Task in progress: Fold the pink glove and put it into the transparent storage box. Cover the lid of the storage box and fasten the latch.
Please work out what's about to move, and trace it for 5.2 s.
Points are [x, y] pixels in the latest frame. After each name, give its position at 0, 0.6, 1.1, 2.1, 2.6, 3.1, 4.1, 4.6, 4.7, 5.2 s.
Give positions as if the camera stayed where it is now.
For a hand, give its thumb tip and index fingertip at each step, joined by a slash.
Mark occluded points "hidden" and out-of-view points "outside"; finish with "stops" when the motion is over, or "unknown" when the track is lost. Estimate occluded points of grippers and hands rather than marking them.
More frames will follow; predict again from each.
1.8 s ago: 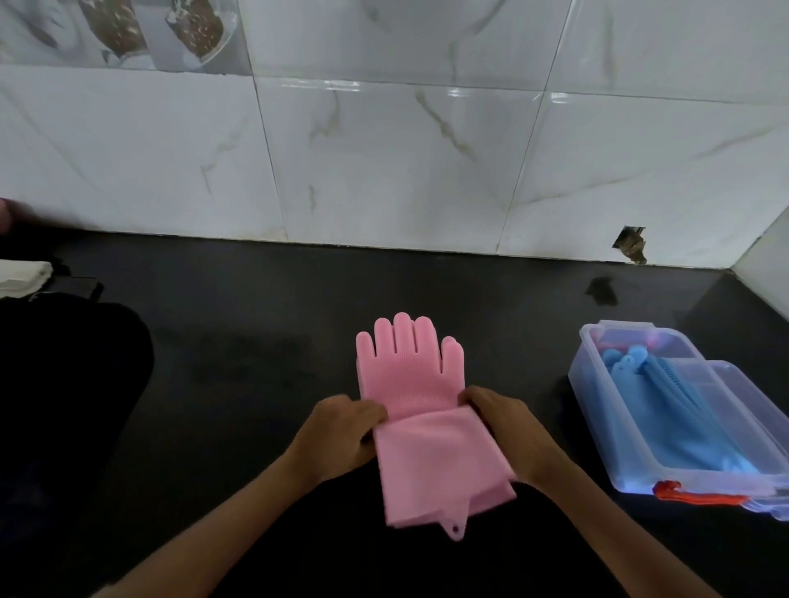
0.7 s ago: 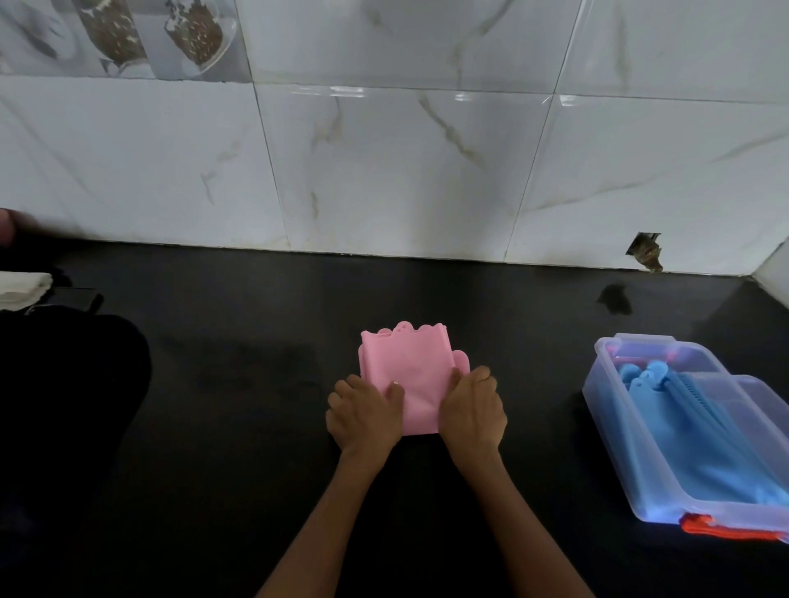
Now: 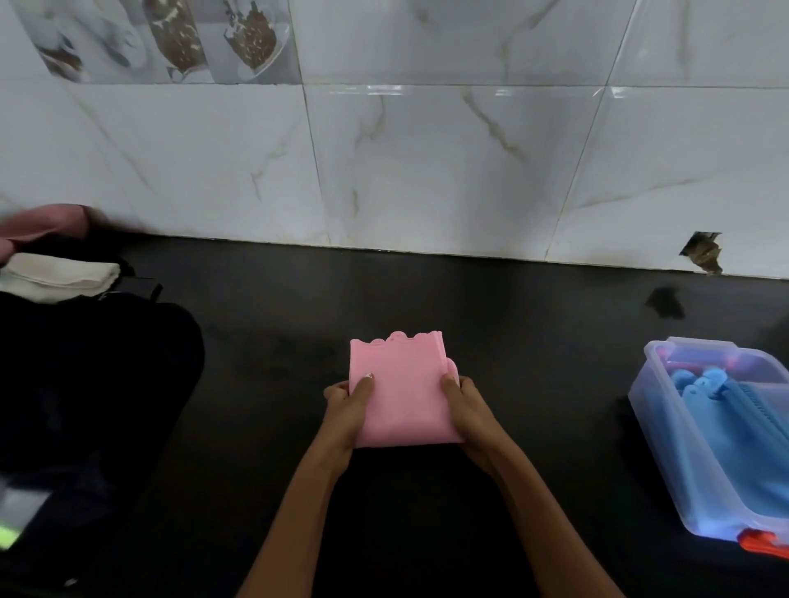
pink rubber glove: [402, 391] [541, 343] [771, 408] [517, 346] [504, 354] [498, 358] [436, 397] [436, 380] stops
transparent storage box with red latches: [727, 446] [727, 446] [727, 446] [520, 394] [517, 391] [517, 391] [440, 407] [436, 401] stops
transparent box lid: [774, 407] [774, 407] [774, 407] [774, 407] [774, 407] [774, 407] [774, 407] [774, 407] [774, 407] outside
left hand: [368, 374]/[353, 383] [492, 320]/[481, 319] [721, 372]/[681, 368] [537, 391]/[513, 319] [513, 371]/[482, 315] [510, 380]/[489, 327] [407, 364]/[390, 349] [629, 361]/[631, 316] [718, 411]/[714, 360] outside/[762, 496]
right hand: [444, 367]/[440, 379] [605, 323]/[592, 320] outside [523, 357]/[554, 306] [503, 364]/[522, 312] [506, 383]/[513, 325] [468, 355]/[471, 328] [699, 392]/[692, 366] outside outside

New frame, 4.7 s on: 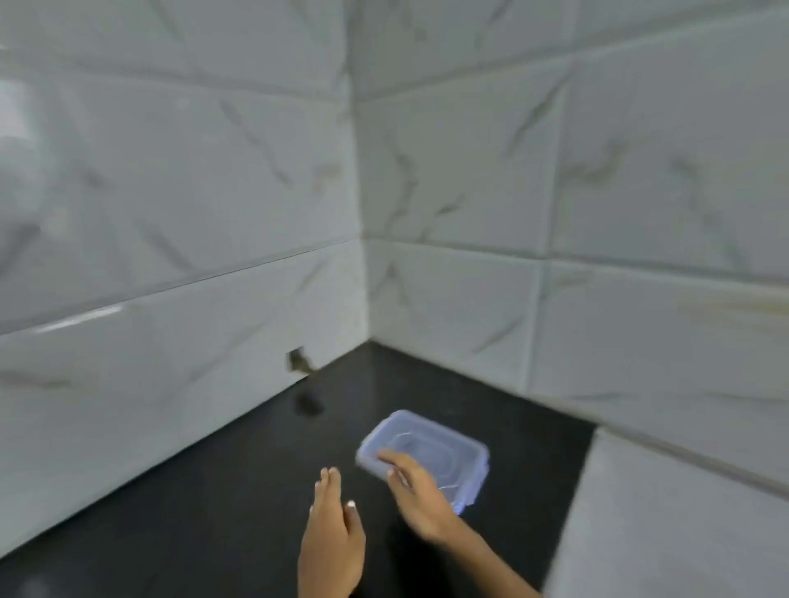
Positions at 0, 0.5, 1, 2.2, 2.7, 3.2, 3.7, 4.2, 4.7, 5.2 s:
transparent box lid: [425, 457] [417, 459] [421, 462] outside outside outside outside outside outside outside
left hand: [345, 499]/[325, 461] [434, 464]/[416, 508] [427, 479]/[379, 470] outside outside outside outside outside outside outside
right hand: [389, 471]/[379, 454] [449, 459]/[457, 430] [451, 456]/[455, 438] outside outside outside [80, 597]/outside [79, 592]/[112, 582] outside outside/[196, 573]

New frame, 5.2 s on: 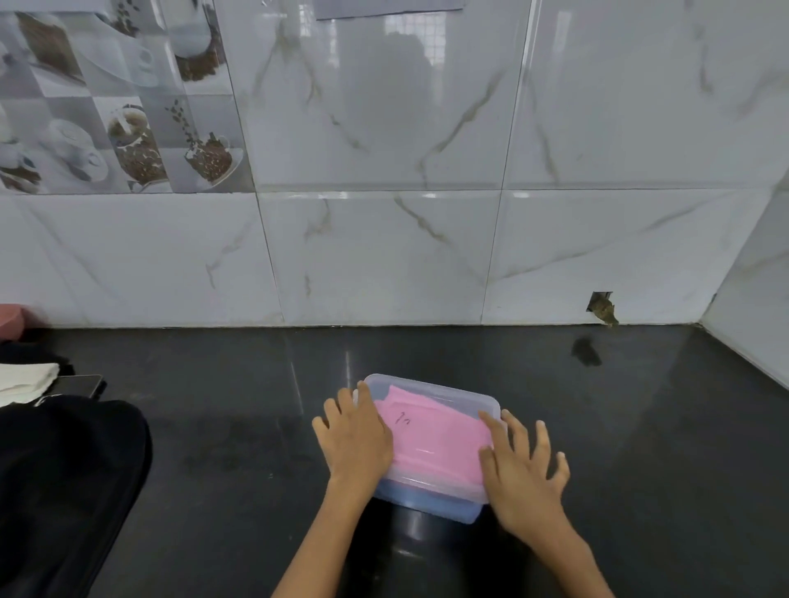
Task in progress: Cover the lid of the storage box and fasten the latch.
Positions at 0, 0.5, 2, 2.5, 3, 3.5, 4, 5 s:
left hand: [371, 406]/[358, 375] [366, 430]/[364, 402] [375, 434]/[339, 423] [370, 432]/[345, 415] [390, 396]/[346, 358] [430, 412]/[403, 374] stops
right hand: [486, 439]/[484, 405] [493, 423]/[486, 393] [437, 420]/[447, 379] [438, 420]/[450, 380] [438, 422]/[450, 381] [453, 408]/[482, 362] [495, 442]/[495, 434] [495, 441]/[515, 410]

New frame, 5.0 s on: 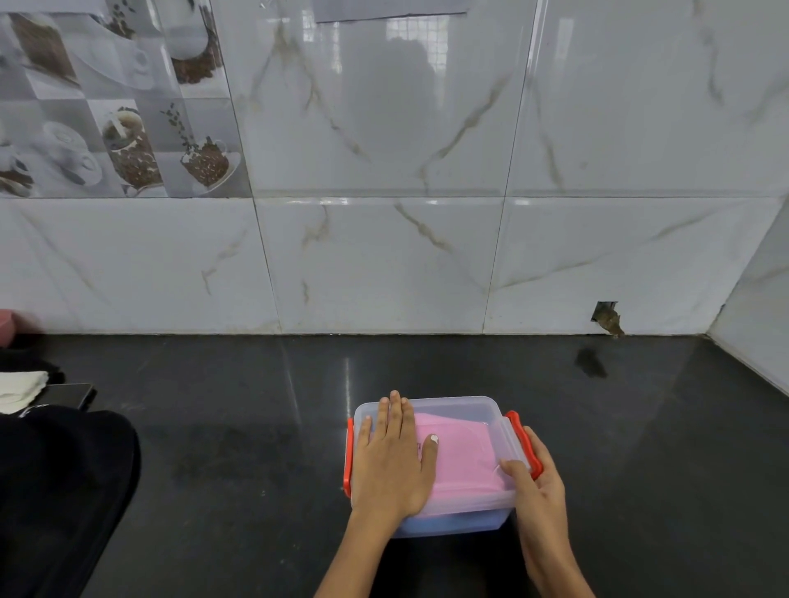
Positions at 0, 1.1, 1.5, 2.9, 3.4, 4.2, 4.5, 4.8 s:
pink rubber glove: [449, 457] [449, 457] [449, 457] [434, 502] [415, 512] [399, 508] [423, 498] [549, 478]
transparent storage box with red latches: [439, 470] [433, 472] [433, 472] [430, 481] [411, 477] [402, 484] [418, 479] [530, 478]
transparent box lid: [439, 454] [432, 456] [432, 456] [430, 458] [410, 457] [401, 468] [417, 465] [528, 463]
left hand: [430, 429]/[403, 387] [416, 427]/[410, 402] [367, 432]/[321, 399] [369, 476]/[374, 457] [380, 448]/[347, 448] [371, 490]/[381, 451] [387, 482]/[398, 446] [500, 465]/[488, 435]
right hand: [498, 460]/[519, 426] [438, 431]/[442, 391] [443, 425]/[443, 385] [492, 463]/[493, 421] [436, 552]/[471, 444] [425, 470]/[425, 437] [440, 471]/[437, 434] [559, 480]/[543, 444]

